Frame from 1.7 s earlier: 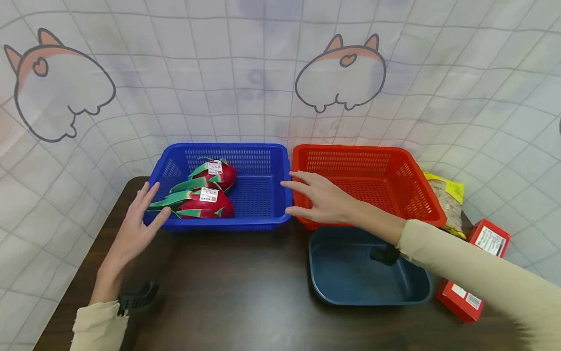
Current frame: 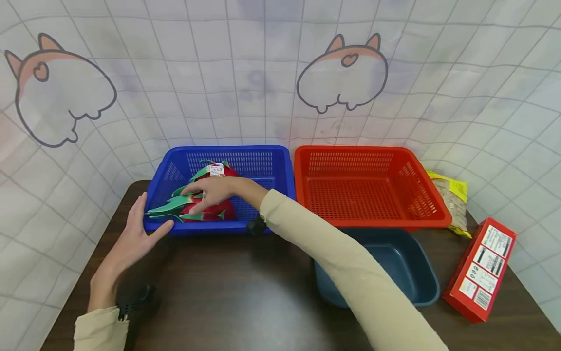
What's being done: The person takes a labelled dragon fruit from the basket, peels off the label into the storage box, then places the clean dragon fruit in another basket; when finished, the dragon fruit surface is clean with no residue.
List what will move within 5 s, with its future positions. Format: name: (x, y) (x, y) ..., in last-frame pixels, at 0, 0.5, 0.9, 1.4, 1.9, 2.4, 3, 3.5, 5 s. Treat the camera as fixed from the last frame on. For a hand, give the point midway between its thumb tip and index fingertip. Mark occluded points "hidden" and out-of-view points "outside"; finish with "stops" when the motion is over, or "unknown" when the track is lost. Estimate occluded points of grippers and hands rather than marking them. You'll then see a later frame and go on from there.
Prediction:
red dragon fruit with green leaves: (207, 209) (205, 207) (206, 207) (206, 207) (206, 207) (207, 205) (207, 197) (197, 209) (221, 270)
white and red fruit label sticker: hidden hidden hidden hidden hidden (211, 196) (214, 183) (213, 193) (244, 257)
right hand: (190, 203) (191, 207) (191, 207) (191, 207) (192, 206) (194, 201) (195, 188) (190, 201) (217, 258)

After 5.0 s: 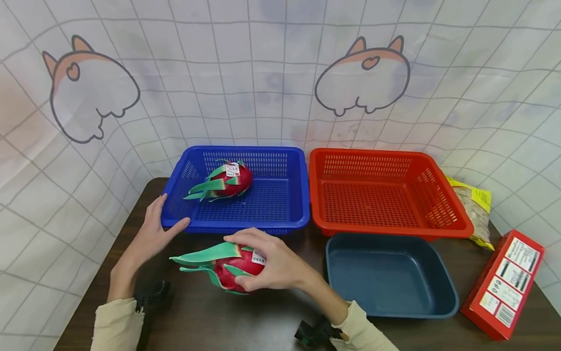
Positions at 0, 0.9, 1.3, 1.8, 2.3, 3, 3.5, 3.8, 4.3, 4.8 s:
red dragon fruit with green leaves: (236, 269) (240, 280) (235, 286) (228, 293) (220, 303) (231, 280) (236, 275) (240, 276) (243, 275) (248, 277)
white and red fruit label sticker: (259, 257) (251, 268) (246, 274) (237, 284) (221, 295) (233, 276) (238, 272) (235, 275) (244, 272) (248, 273)
left hand: (179, 204) (179, 204) (179, 204) (179, 204) (179, 204) (221, 237) (237, 260) (241, 266) (248, 264) (253, 265)
right hand: (232, 257) (230, 269) (224, 276) (217, 286) (214, 296) (235, 267) (249, 268) (258, 263) (249, 264) (248, 261)

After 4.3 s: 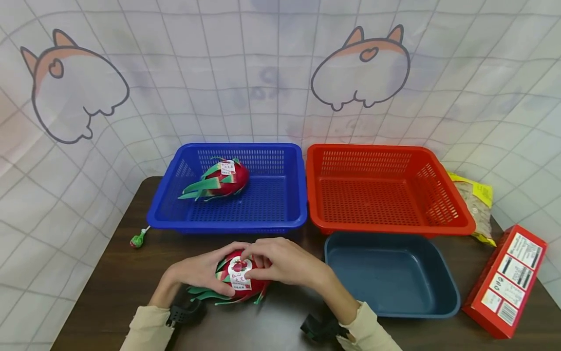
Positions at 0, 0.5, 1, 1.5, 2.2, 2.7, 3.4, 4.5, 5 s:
right hand: (245, 266) (244, 263) (239, 268) (234, 270) (235, 271) (237, 272) (238, 271) (236, 260) (233, 265)

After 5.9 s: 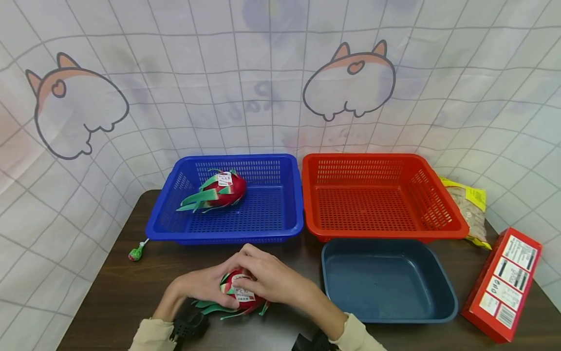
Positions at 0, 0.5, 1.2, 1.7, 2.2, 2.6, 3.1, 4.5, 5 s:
right hand: (233, 275) (237, 275) (237, 271) (239, 270) (241, 269) (242, 268) (243, 269) stops

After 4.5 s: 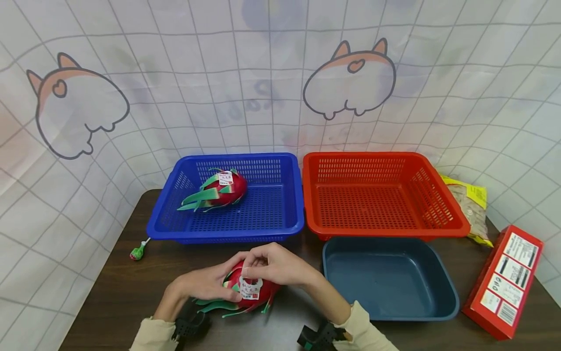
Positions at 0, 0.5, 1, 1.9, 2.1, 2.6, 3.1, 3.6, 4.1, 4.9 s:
white and red fruit label sticker: (251, 287) (251, 286) (251, 282) (339, 256) (347, 248) (351, 244) (349, 254) (350, 253) (346, 257) (341, 268)
right hand: (245, 269) (247, 270) (247, 262) (336, 242) (348, 235) (356, 237) (351, 246) (352, 245) (347, 250) (340, 263)

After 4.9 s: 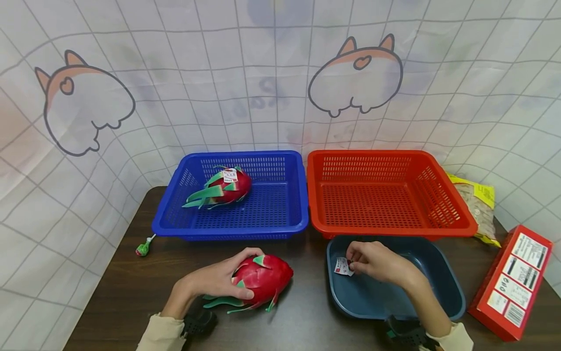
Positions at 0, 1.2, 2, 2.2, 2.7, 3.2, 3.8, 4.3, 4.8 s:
right hand: (345, 261) (346, 268) (375, 251) (379, 245) (419, 208) (454, 204) (444, 211) stops

